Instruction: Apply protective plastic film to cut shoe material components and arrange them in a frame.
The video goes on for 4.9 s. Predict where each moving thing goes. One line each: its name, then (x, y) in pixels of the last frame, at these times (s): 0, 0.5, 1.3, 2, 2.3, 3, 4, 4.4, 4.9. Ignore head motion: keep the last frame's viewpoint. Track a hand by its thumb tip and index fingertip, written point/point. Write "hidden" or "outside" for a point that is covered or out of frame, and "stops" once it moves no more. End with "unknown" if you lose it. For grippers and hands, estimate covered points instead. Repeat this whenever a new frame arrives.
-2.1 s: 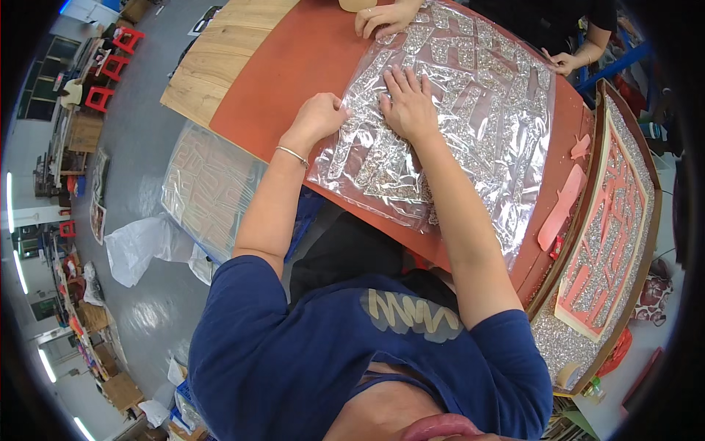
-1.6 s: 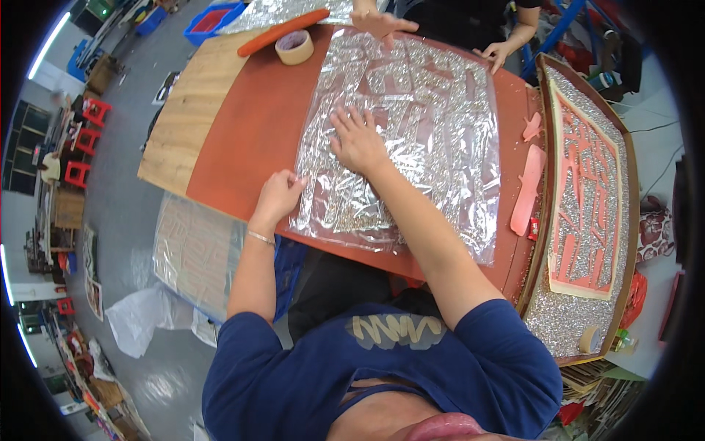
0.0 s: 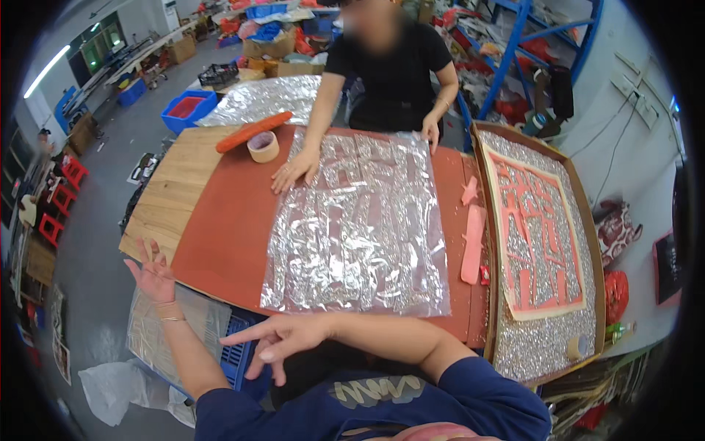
clear plastic sheet with shoe-piece outlines: (174, 334) (174, 334) (174, 334) (174, 334) (176, 333) (168, 326) (326, 270) (329, 265) (344, 248)
left hand: (185, 249)/(195, 243) (301, 334)/(288, 308) (226, 330)/(203, 325) (235, 332)/(214, 329) (232, 333)/(219, 326) (125, 308)/(128, 305) (314, 360)/(325, 339) (315, 357)/(326, 341) (311, 334)/(331, 325)
right hand: (267, 356)/(236, 349) (416, 337)/(438, 311) (502, 317)/(510, 309) (502, 317)/(509, 310) (502, 316)/(509, 311) (498, 318)/(511, 304) (435, 282)/(441, 278) (412, 253)/(400, 256) (422, 273)/(420, 258)

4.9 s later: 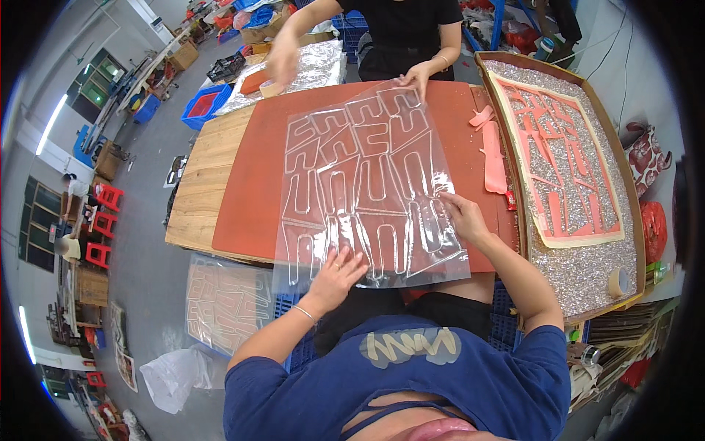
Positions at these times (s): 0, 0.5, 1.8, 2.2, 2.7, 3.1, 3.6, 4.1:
clear plastic sheet with shoe-piece outlines: (363, 187) (374, 172) (372, 174) (377, 170) stops
left hand: (347, 278)/(364, 266) (355, 254)/(359, 235) (373, 263)/(366, 236) (378, 259)/(368, 234) (281, 213)/(257, 205) (104, 230)/(101, 246) (223, 183)/(226, 183) (401, 247)/(395, 222)
right hand: (447, 204)/(443, 189) (457, 215)/(454, 203) (460, 214)/(458, 209) (463, 211)/(460, 206) (474, 199)/(470, 193) (474, 200)/(470, 195) (467, 210)/(464, 204) (465, 210)/(461, 199)

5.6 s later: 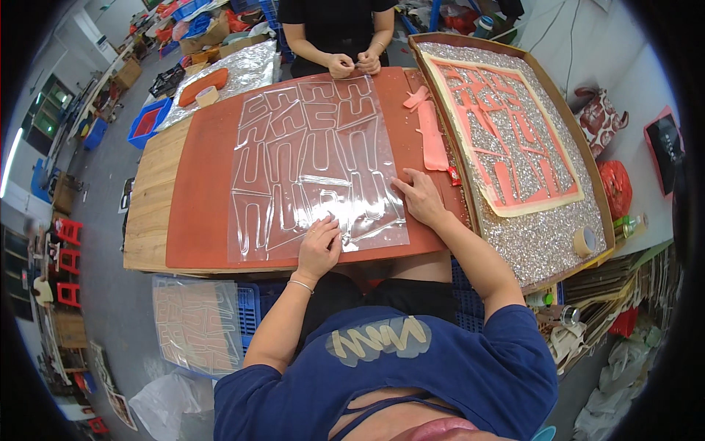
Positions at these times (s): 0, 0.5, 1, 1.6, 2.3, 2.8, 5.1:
left hand: (338, 236)/(339, 230) (337, 237)/(337, 229) (338, 238)/(338, 230) (339, 237)/(338, 229) (340, 238)/(338, 228) (341, 238)/(338, 228) (18, 257)/(79, 148)

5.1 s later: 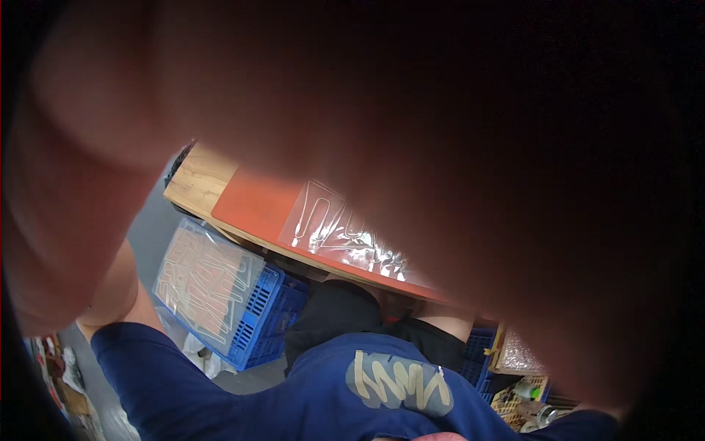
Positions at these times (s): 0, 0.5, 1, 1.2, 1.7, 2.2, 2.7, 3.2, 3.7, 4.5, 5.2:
left hand: (184, 92)/(305, 62) (450, 275)/(464, 218) (458, 329)/(494, 270) (448, 354)/(496, 300) (406, 402)/(481, 376) (254, 183)/(256, 145) (356, 185)/(336, 168) (346, 181)/(335, 173) unknown

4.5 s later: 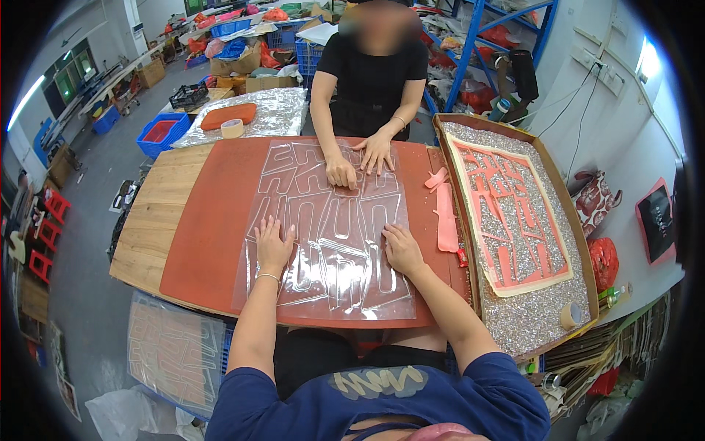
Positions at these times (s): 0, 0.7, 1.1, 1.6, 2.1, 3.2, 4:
left hand: (292, 230)/(277, 221) (198, 228)/(180, 232) (87, 353)/(77, 365) (83, 372)/(79, 377) (86, 365)/(87, 364) (212, 254)/(209, 251) (351, 283)/(336, 257)
right hand: (389, 242)/(386, 232) (396, 234)/(390, 225) (396, 230)/(392, 221) (394, 239)/(389, 230) (390, 245)/(386, 233) stops

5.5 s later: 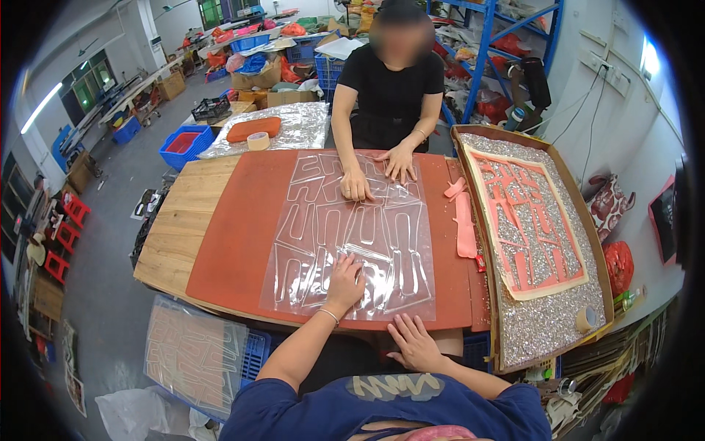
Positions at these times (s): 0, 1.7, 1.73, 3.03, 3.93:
left hand: (361, 275)/(359, 264) (352, 232)/(340, 221) (352, 232)/(340, 221) (355, 235)/(341, 219) (333, 169)/(319, 157)
right hand: (389, 353)/(390, 326) (360, 202)/(363, 181) (357, 203)/(360, 182) (358, 186)/(356, 176) (351, 209)/(351, 201)

